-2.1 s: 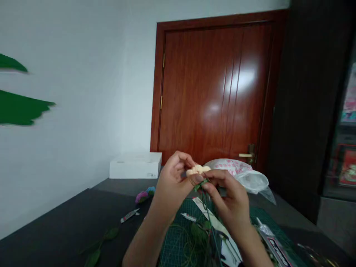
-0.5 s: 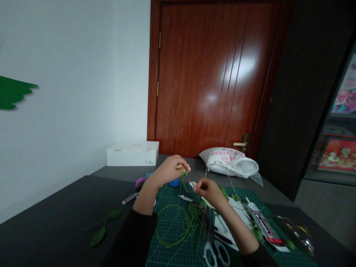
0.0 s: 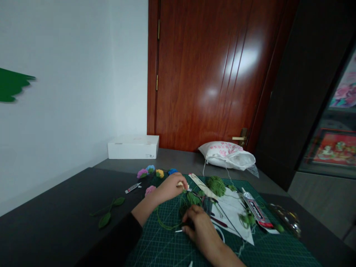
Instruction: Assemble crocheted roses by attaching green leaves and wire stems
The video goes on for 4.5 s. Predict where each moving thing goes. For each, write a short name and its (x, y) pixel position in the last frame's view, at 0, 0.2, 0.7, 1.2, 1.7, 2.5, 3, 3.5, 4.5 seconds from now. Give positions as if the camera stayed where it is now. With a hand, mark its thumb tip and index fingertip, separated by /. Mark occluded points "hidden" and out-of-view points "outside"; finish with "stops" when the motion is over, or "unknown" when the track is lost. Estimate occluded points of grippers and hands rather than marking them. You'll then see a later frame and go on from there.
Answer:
cream crocheted rose with green base and stem: (182, 185) (179, 191) (177, 192) (177, 193) (183, 197) (179, 200) (183, 198) (185, 200) (187, 207)
white-handled scissors: (216, 226) (216, 226) (207, 228) (231, 229) (199, 205) (191, 199) (195, 210) (199, 213) (199, 215)
left hand: (180, 188)/(188, 191) (176, 194)/(184, 195) (175, 194)/(180, 193) (178, 196)/(181, 192) (183, 205)/(185, 195) (183, 206)/(185, 200) (178, 199)/(179, 201) (183, 199)/(182, 201) (186, 205)/(185, 208)
right hand: (188, 228)/(184, 223) (215, 202)/(210, 206) (216, 235)/(214, 230) (249, 238)/(233, 227) (193, 204)/(195, 192) (183, 196)/(192, 191) (200, 214)/(194, 207) (203, 216)/(196, 209) (206, 216)/(196, 211)

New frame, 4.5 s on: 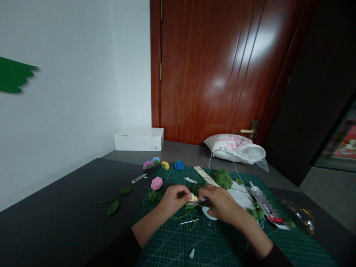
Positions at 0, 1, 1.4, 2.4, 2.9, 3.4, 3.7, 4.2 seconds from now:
white-handled scissors: (206, 208) (231, 209) (227, 211) (233, 215) (237, 219) stops
left hand: (192, 197)/(191, 200) (191, 195)/(188, 198) (192, 192)/(188, 196) (181, 191)/(189, 180) (185, 184)/(184, 180) (180, 188)/(183, 179) (192, 205)/(193, 183) (199, 208)/(193, 185)
right hand: (212, 208)/(202, 203) (226, 209)/(224, 200) (222, 202)/(217, 195) (200, 194)/(200, 195) (202, 193)/(202, 194) stops

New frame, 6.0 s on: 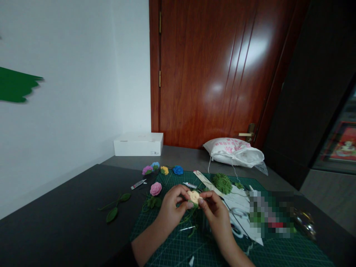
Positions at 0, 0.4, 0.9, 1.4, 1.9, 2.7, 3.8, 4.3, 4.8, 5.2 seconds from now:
cream crocheted rose with green base and stem: (194, 197) (193, 199) (194, 204) (185, 193) (181, 187) (188, 135) stops
metal yarn needle: (187, 228) (187, 228) (187, 228) (187, 229) (184, 226) (201, 142) (198, 146) (198, 146) stops
left hand: (192, 206)/(189, 202) (195, 203)/(192, 194) (198, 216)/(199, 207) (184, 202)/(187, 192) (181, 192)/(180, 185) (188, 145)/(185, 139) (185, 145)/(185, 140) (184, 147)/(185, 141) (190, 150)/(184, 141) (183, 147)/(186, 143)
right hand: (199, 199)/(200, 199) (196, 204)/(198, 201) (198, 197)/(196, 200) (198, 225)/(194, 224) (194, 223)/(192, 226) (211, 151)/(207, 153) (208, 156)/(205, 160) (208, 155)/(204, 160) (208, 151)/(202, 154) (207, 161)/(204, 165)

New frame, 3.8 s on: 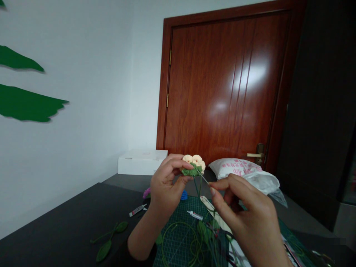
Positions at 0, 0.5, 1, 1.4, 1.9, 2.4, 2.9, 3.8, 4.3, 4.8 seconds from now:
cream crocheted rose with green base and stem: (194, 165) (194, 166) (195, 169) (195, 167) (195, 167) (197, 171) (197, 167) (197, 165) (197, 165) (209, 174)
metal yarn needle: (204, 179) (204, 179) (206, 179) (206, 182) (206, 182) (208, 181) (208, 177) (206, 172) (206, 173) (209, 165)
left hand: (191, 174)/(191, 170) (190, 176)/(191, 170) (196, 181)/(189, 171) (188, 176)/(192, 173) (186, 177)/(192, 175) (195, 182)/(191, 174) (194, 180)/(200, 173) (192, 178)/(195, 165) (195, 177)/(195, 165) (202, 186)/(209, 176)
right hand: (216, 190)/(212, 195) (215, 189)/(211, 194) (215, 184)/(209, 187) (215, 197)/(212, 202) (215, 195)/(212, 201) (219, 187)/(212, 191) (215, 187)/(211, 191) (215, 182)/(210, 185) (212, 182)/(206, 179) (216, 180)/(221, 183)

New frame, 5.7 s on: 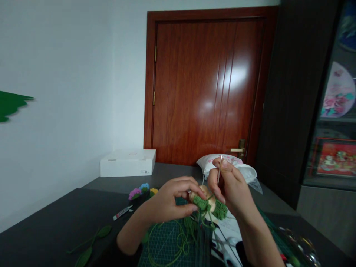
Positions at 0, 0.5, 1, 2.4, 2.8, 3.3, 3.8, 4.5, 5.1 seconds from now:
cream crocheted rose with green base and stem: (204, 200) (203, 208) (204, 227) (182, 172) (183, 172) (183, 174) (184, 174) (184, 176) (185, 178)
metal yarn needle: (220, 169) (236, 150) (252, 156) (194, 181) stops
left hand: (197, 209)/(206, 201) (197, 218)/(207, 210) (199, 238)/(213, 229) (172, 183)/(180, 179) (173, 182)/(181, 179) (173, 185)/(182, 182) (173, 184)/(183, 181) (183, 192)/(183, 180) (184, 187)/(183, 175)
right hand: (221, 159)/(215, 178) (224, 162)/(232, 159) (240, 154)/(250, 157) (205, 190)/(205, 197) (204, 191)/(205, 198) (205, 191)/(204, 199) (205, 190)/(204, 197) (204, 186)/(201, 194) (203, 184)/(199, 190)

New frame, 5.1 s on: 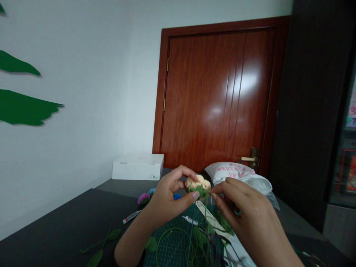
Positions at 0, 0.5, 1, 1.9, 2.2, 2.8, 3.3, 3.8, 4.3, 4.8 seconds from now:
cream crocheted rose with green base and stem: (199, 185) (198, 199) (198, 200) (198, 206) (198, 207) (195, 198) (198, 208) (196, 199) (190, 190) (191, 190)
metal yarn needle: (208, 191) (207, 194) (209, 193) (208, 198) (208, 199) (205, 197) (208, 203) (212, 199) (209, 199) (209, 196)
left hand: (198, 195)/(197, 183) (198, 206)/(199, 193) (197, 205)/(198, 193) (197, 211)/(199, 198) (196, 212)/(199, 199) (194, 204)/(199, 193) (197, 215)/(200, 202) (192, 211)/(199, 197) (187, 199)/(193, 191) (187, 200)/(195, 190)
right hand: (217, 193)/(212, 199) (223, 188)/(215, 196) (225, 187)/(219, 197) (220, 190)/(216, 202) (216, 190)/(215, 202) (220, 195)/(213, 202) (218, 192)/(217, 207) (224, 193)/(218, 202) (226, 204)/(214, 200) (225, 203)/(215, 201)

